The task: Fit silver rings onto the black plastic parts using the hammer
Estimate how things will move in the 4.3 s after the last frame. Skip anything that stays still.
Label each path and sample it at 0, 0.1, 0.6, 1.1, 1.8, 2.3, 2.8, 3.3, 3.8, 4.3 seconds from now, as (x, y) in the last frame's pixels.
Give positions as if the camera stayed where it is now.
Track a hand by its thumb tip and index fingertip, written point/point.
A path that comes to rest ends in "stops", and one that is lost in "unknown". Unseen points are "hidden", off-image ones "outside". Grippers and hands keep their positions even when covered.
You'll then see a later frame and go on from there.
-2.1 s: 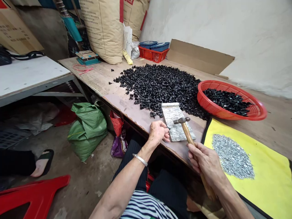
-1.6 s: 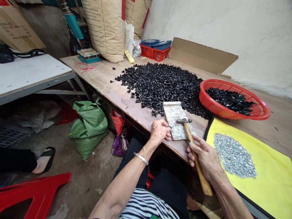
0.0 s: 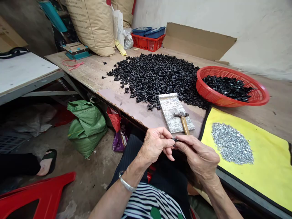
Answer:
small black plastic part: (175, 140) (175, 139) (169, 118) (152, 120) (158, 132) (163, 136) (162, 138) (164, 141) (170, 142) (174, 140)
left hand: (178, 142)/(173, 140) (178, 141)/(172, 140) (171, 119)/(166, 119) (154, 121)/(150, 122) (160, 135)/(157, 136) (164, 139)/(161, 139) (163, 140)/(160, 142) (164, 142)/(163, 142) (173, 143)/(169, 143) (177, 142)/(173, 142)
right hand: (178, 142)/(175, 137) (178, 142)/(177, 134) (183, 129)/(182, 125) (164, 129)/(165, 134) (167, 132)/(166, 136) (168, 134)/(168, 137) (165, 136)/(167, 136) (166, 142)/(169, 141) (173, 142)/(175, 143) (177, 140)/(179, 141)

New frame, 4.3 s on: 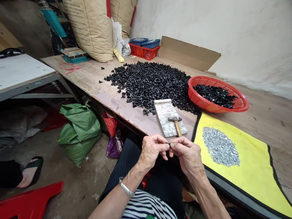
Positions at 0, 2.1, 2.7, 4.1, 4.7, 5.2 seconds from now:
wooden-handled hammer: (179, 133) (183, 138) (185, 138) (176, 132) (187, 129) (181, 131)
small black plastic part: (169, 144) (153, 136) (161, 123) (161, 123) (161, 125) (161, 125)
tiny silver ring: hidden (154, 135) (162, 123) hidden hidden hidden
left hand: (171, 145)/(168, 145) (153, 136)/(150, 137) (163, 124)/(160, 124) stops
right hand: (171, 144)/(173, 145) (183, 141)/(183, 143) (180, 137)/(181, 141) (182, 138)/(180, 130) (188, 137)/(187, 126) (185, 140)/(183, 127)

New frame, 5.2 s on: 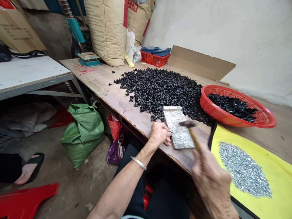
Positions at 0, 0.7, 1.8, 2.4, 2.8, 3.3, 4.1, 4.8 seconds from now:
wooden-handled hammer: (197, 144) (187, 147) (201, 155) stops
small black plastic part: (171, 134) (170, 133) (174, 159) (174, 160) (173, 176) hidden hidden hidden
left hand: (171, 134)/(170, 133) (171, 134)/(170, 133) (174, 163)/(170, 162) (174, 164)/(170, 163) (171, 178)/(169, 175) (167, 158)/(165, 156) (158, 122)/(158, 118) (155, 122)/(159, 119)
right hand: (201, 155)/(200, 140) (194, 154)/(192, 143) (179, 165)/(175, 161) (180, 158)/(176, 167) (175, 176)/(177, 184) (235, 115)/(229, 121) (193, 154)/(193, 160) (234, 163)/(232, 168)

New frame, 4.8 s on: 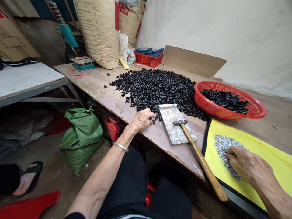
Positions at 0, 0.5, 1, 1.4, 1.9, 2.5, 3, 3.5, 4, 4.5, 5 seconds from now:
small black plastic part: hidden (155, 114) (161, 125) (161, 138) (166, 148) (166, 152) (169, 153) (169, 158) (167, 153) (175, 146) (189, 161)
left hand: (151, 120)/(155, 117) (153, 118)/(155, 119) (160, 120)/(156, 122) (162, 138)/(160, 137) (170, 150)/(166, 147) (170, 153)/(168, 152) (171, 154)/(169, 153) (172, 158)/(171, 160) (169, 152)/(168, 154) (180, 147)/(176, 147) (193, 163)/(187, 163)
right hand: (229, 154)/(227, 159) (235, 151)/(234, 155) (201, 151)/(202, 153) (176, 148)/(176, 153) (172, 148)/(173, 151) (169, 150)/(171, 152) (171, 152)/(174, 154) (172, 158)/(173, 161) (170, 150)/(171, 153) (178, 144)/(181, 148) (192, 159)/(194, 165)

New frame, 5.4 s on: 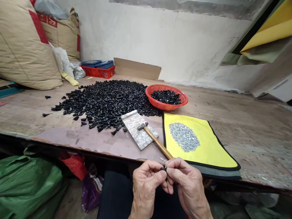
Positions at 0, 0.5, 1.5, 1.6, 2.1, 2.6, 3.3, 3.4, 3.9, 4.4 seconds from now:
wooden-handled hammer: (161, 147) (161, 147) (156, 143) (154, 141) (159, 151) (146, 139) stops
small black plastic part: (164, 170) (169, 176) (134, 151) (133, 149) (133, 142) (139, 151) (141, 152) (141, 152) (140, 152) (137, 148)
left hand: (166, 171)/(163, 171) (177, 180)/(172, 179) (137, 151)/(132, 152) (136, 150)/(132, 150) (136, 141)/(131, 142) (141, 152)/(137, 151) (143, 154)/(140, 153) (143, 154)/(140, 153) (141, 153)/(139, 154) (139, 148)/(135, 149)
right hand: (166, 169)/(167, 172) (172, 172)/(173, 175) (154, 144)/(157, 145) (154, 143)/(156, 143) (154, 147)/(157, 148) (143, 150)/(142, 148) (143, 151)/(145, 152) (142, 151)/(144, 151) (141, 150)/(144, 151) (147, 142)/(147, 144)

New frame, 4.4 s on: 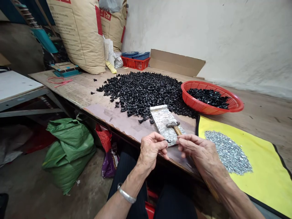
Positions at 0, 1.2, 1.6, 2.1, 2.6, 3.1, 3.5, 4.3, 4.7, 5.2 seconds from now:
wooden-handled hammer: (180, 133) (183, 143) (182, 143) (177, 145) (180, 142) (176, 144) (174, 146) (180, 144) (186, 151) (184, 155)
small black plastic part: (167, 141) (160, 132) (160, 132) (159, 133) (159, 132) (159, 133) (159, 132) (159, 132) (165, 153) (168, 167)
tiny silver ring: (169, 141) hidden hidden hidden hidden hidden hidden hidden (167, 152) (170, 166)
left hand: (170, 141)/(164, 141) (162, 133)/(159, 132) (163, 132)/(158, 132) (161, 133)/(158, 132) (160, 134)/(158, 132) (160, 134)/(158, 132) (160, 134)/(158, 132) (160, 133)/(158, 132) (165, 157)/(162, 155) (170, 171)/(163, 168)
right hand: (180, 138)/(178, 141) (183, 149)/(183, 148) (183, 149)/(183, 151) (182, 150)/(181, 146) (181, 150)/(182, 150) (184, 148)/(183, 144) (181, 150)/(179, 146) (182, 150)/(180, 144) (183, 148)/(183, 154) (173, 164)/(168, 172)

